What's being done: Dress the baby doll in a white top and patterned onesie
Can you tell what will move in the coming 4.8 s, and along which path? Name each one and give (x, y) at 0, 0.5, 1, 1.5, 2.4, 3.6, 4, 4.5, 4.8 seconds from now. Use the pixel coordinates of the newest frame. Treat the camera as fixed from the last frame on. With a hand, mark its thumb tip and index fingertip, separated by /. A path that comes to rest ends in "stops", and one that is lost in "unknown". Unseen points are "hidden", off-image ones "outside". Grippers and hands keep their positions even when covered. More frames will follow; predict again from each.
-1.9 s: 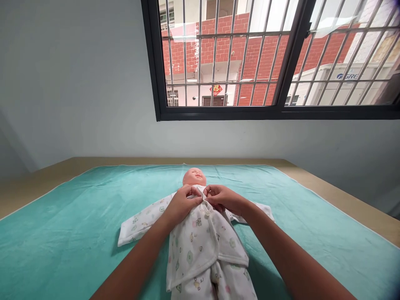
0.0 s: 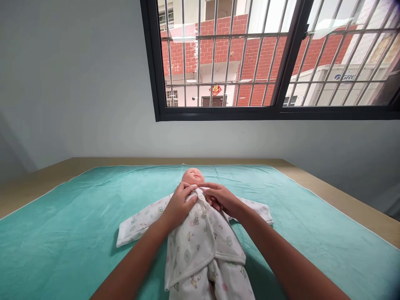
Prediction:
right hand: (204, 192)/(197, 188) (205, 191)/(198, 189) (204, 193)/(199, 197) (206, 193)/(201, 200) (206, 192)/(197, 190) (196, 185)/(198, 190) (199, 183)/(201, 189) stops

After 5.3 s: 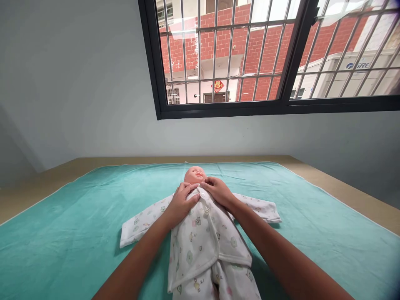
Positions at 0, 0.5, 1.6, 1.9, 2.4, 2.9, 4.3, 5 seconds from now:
left hand: (198, 194)/(200, 186) (199, 194)/(200, 185) (194, 222)/(201, 208) (199, 238)/(212, 217) (200, 238)/(214, 222) (199, 236)/(212, 220) stops
right hand: (201, 183)/(202, 187) (201, 183)/(203, 188) (223, 262)/(209, 230) (218, 269)/(201, 238) (220, 249)/(211, 219) (212, 214)/(213, 214) (215, 213)/(211, 215) (216, 214)/(209, 215)

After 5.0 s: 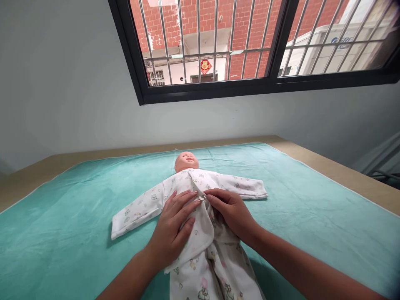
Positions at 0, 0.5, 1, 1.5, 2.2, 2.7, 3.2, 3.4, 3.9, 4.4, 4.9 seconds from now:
right hand: (207, 196)/(201, 197) (207, 196)/(201, 196) (205, 201)/(198, 193) (206, 200)/(198, 193) (206, 200)/(199, 193) (206, 200)/(198, 193) (205, 202)/(197, 194) (204, 204)/(196, 195) (204, 205)/(204, 206) (204, 207)/(201, 208) (205, 196)/(206, 202)

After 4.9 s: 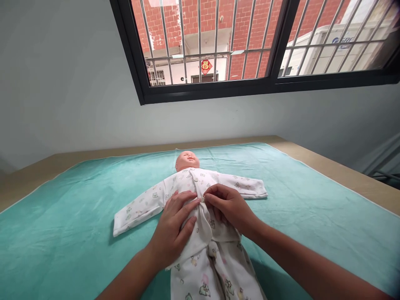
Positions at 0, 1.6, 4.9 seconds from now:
white patterned baby onesie: (202, 217) (204, 208) (208, 218)
left hand: (192, 218)/(202, 203) (205, 246)/(218, 238) unknown
right hand: (206, 195)/(206, 201) (237, 229)/(233, 230) (284, 231)/(267, 172)

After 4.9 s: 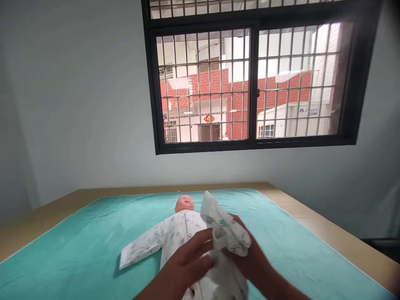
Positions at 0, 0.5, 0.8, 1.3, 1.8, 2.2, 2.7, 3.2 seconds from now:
white garment with teal prints: (225, 242) (303, 258) (290, 245) stops
left hand: (209, 259)/(213, 236) (167, 243)/(170, 242) (161, 227)/(163, 228) (180, 211)/(185, 210) (181, 213)/(187, 213) (182, 214)/(189, 213) (178, 215)/(184, 214) (182, 216)/(184, 215)
right hand: (216, 243)/(219, 214) (302, 242)/(299, 232) (263, 219)/(260, 210) (183, 216)/(185, 218) unknown

